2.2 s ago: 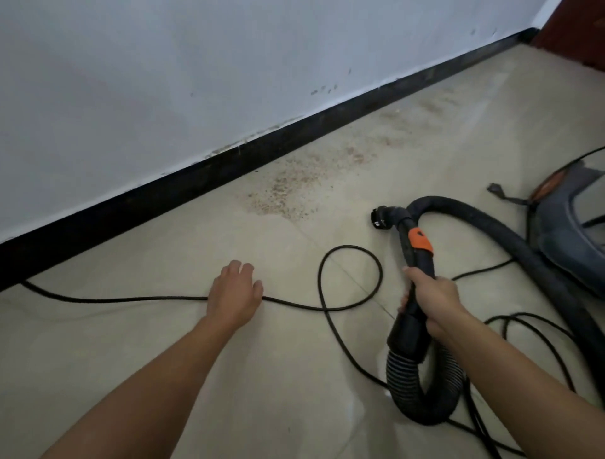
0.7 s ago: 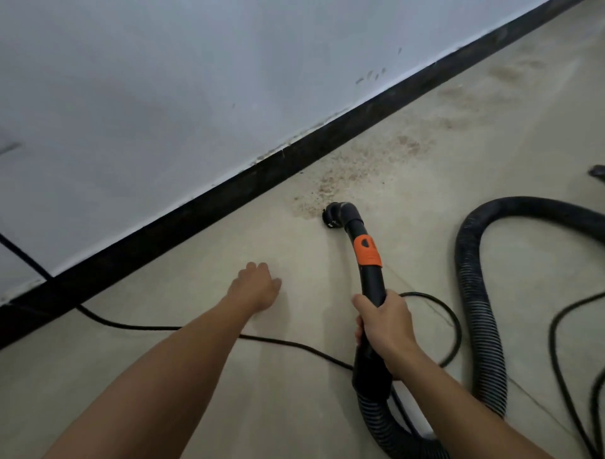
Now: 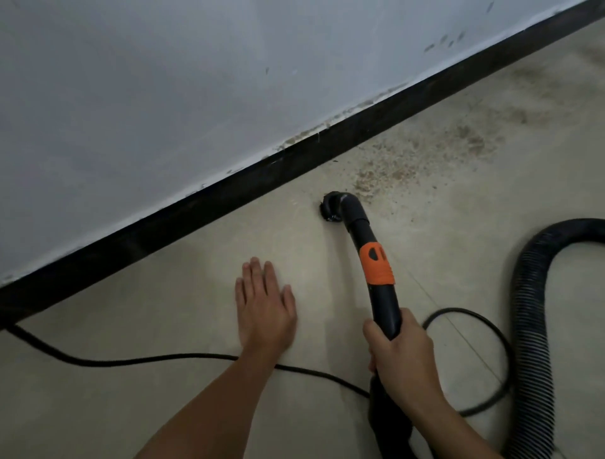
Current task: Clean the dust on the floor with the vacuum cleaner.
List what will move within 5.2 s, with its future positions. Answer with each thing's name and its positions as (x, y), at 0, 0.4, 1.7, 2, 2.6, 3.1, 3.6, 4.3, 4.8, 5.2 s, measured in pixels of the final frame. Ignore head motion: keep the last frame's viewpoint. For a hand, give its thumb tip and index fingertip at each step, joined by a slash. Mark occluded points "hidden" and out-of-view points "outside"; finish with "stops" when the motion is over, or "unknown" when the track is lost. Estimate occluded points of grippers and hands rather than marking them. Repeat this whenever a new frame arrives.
black vacuum hose wand with orange collar and round brush: (378, 269) (347, 239) (492, 289) (439, 267) (393, 226) (369, 214) (444, 167) (363, 206) (501, 276) (423, 206)
left hand: (284, 286)/(264, 265) (285, 287)/(266, 269) (288, 280)/(265, 263) (294, 276)/(268, 262) (296, 271)/(270, 259) (296, 271)/(271, 258) (296, 273)/(271, 260) (289, 280)/(267, 252) (344, 244)/(323, 226) (344, 242)/(322, 226)
right hand: (367, 323)/(375, 330) (341, 288)/(350, 291) (464, 342)/(475, 352) (420, 320)/(429, 328) (378, 273)/(386, 276) (361, 262)/(367, 263) (411, 212)/(418, 220) (358, 264)/(367, 267) (475, 327)/(486, 339) (406, 248)/(416, 255)

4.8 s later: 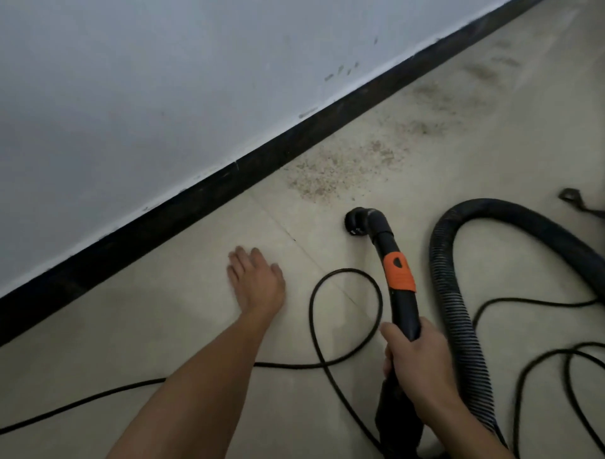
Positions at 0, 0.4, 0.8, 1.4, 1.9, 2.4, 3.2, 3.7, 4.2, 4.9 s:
black vacuum hose wand with orange collar and round brush: (400, 276) (335, 220) (328, 197) (386, 258) (415, 252) (382, 240) (366, 220) (381, 205) (388, 208) (330, 229)
left hand: (272, 264)/(251, 248) (273, 261)/(252, 248) (274, 258)/(254, 250) (279, 256)/(260, 243) (276, 257)/(267, 239) (278, 257)/(269, 243) (279, 256)/(268, 239) (281, 251)/(269, 237) (283, 250)/(269, 233) (253, 259)/(243, 241)
right hand: (383, 326)/(393, 336) (322, 261)/(331, 267) (321, 237)/(330, 241) (383, 307)/(396, 312) (390, 299)/(394, 307) (362, 285)/(366, 288) (357, 266)/(364, 269) (365, 247)/(370, 252) (377, 251)/(383, 258) (345, 274)/(351, 272)

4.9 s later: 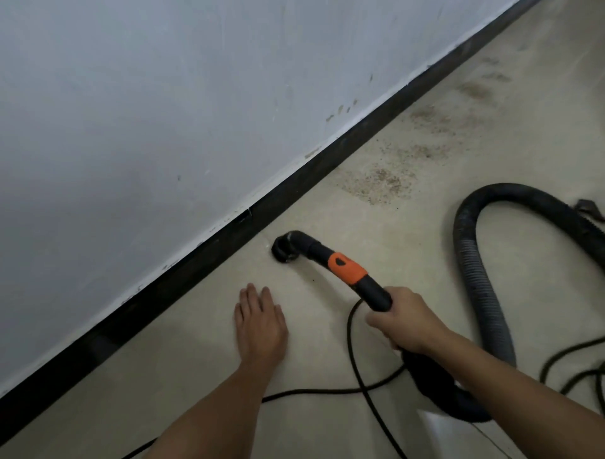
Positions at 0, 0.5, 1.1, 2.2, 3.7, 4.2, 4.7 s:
black vacuum hose wand with orange collar and round brush: (351, 271) (461, 302) (459, 259) (389, 211) (375, 190) (378, 196) (463, 244)
left hand: (274, 305)/(262, 286) (299, 289)/(286, 269) (324, 275)/(310, 256) (330, 259)/(312, 246) stops
right hand: (372, 318)/(378, 314) (495, 361)/(506, 358) (443, 299)/(459, 309) (387, 248)/(394, 247) (362, 225)/(368, 227) (370, 232)/(377, 234) (437, 279)/(443, 286)

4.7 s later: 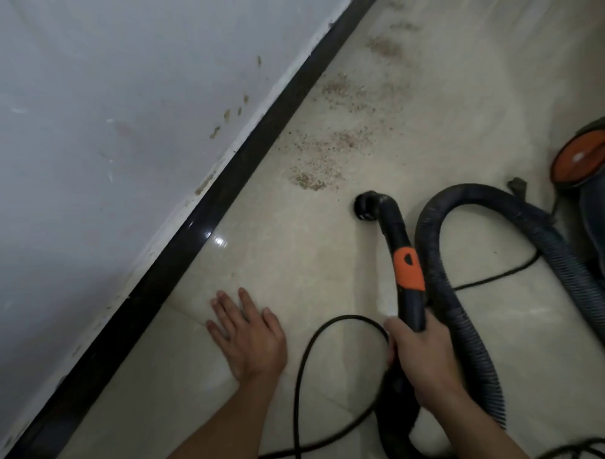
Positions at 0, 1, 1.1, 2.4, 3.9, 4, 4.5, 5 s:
black vacuum hose wand with orange collar and round brush: (409, 274) (318, 238) (366, 262) (342, 193) (415, 188) (392, 174) (333, 141) (330, 155)
left hand: (264, 313)/(239, 296) (263, 313)/(240, 297) (264, 313)/(241, 296) (286, 241)/(261, 229) stops
right hand: (389, 324)/(397, 334) (319, 287)/(327, 287) (361, 317)/(372, 321) (346, 238)/(356, 234) (397, 234)/(404, 237) (377, 218)/(384, 219) (325, 182)/(332, 180) (328, 195)/(337, 191)

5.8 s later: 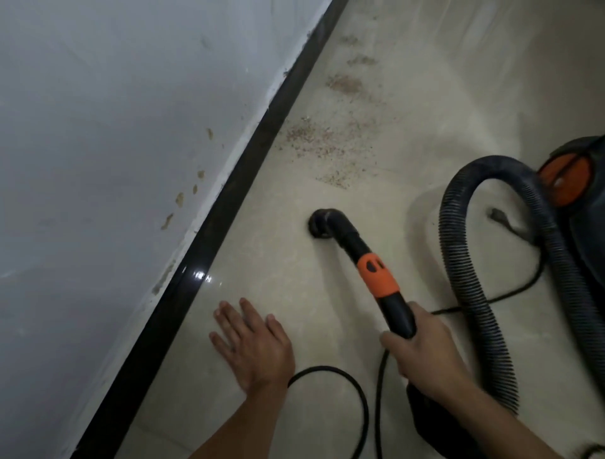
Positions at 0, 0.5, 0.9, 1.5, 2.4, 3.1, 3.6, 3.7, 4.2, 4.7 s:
black vacuum hose wand with orange collar and round brush: (380, 280) (354, 208) (326, 190) (343, 218) (338, 167) (321, 135) (337, 187) (376, 202) (382, 159) (356, 153)
left hand: (268, 320)/(242, 306) (268, 321)/(243, 308) (268, 322)/(243, 309) (269, 319)/(251, 301) (296, 252)/(275, 236) (298, 255)/(279, 244) stops
right hand: (384, 340)/(395, 331) (341, 252)/(350, 251) (324, 236)/(331, 234) (343, 266)/(350, 263) (330, 207)/(337, 205) (312, 167)/(323, 168) (342, 230)/(352, 225) (378, 249)/(388, 244) (368, 201)/(373, 201) (348, 192)/(354, 190)

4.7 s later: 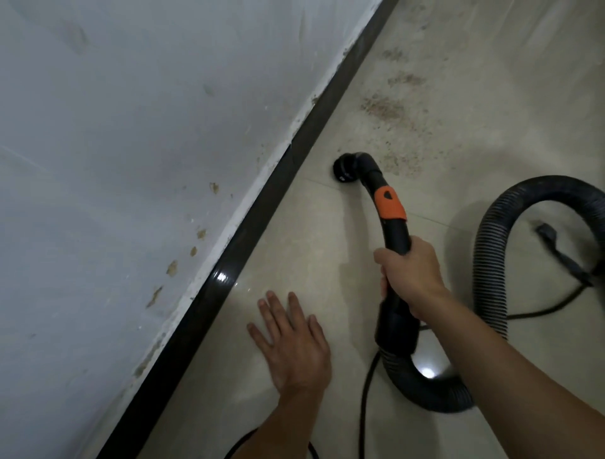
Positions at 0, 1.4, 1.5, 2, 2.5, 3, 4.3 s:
black vacuum hose wand with orange collar and round brush: (390, 208) (397, 182) (378, 172) (461, 212) (456, 183) (366, 133) (529, 333)
left hand: (309, 319)/(290, 300) (313, 269)/(295, 251) (313, 261)/(295, 244) (314, 258)/(296, 246) (312, 259)/(297, 246) (312, 258)/(298, 246) (322, 321)/(317, 290)
right hand: (377, 256)/(384, 253) (376, 226)/(384, 223) (362, 214)/(370, 212) (448, 262)/(459, 263) (429, 228)/(437, 228) (351, 172)/(359, 171) (519, 404)/(538, 392)

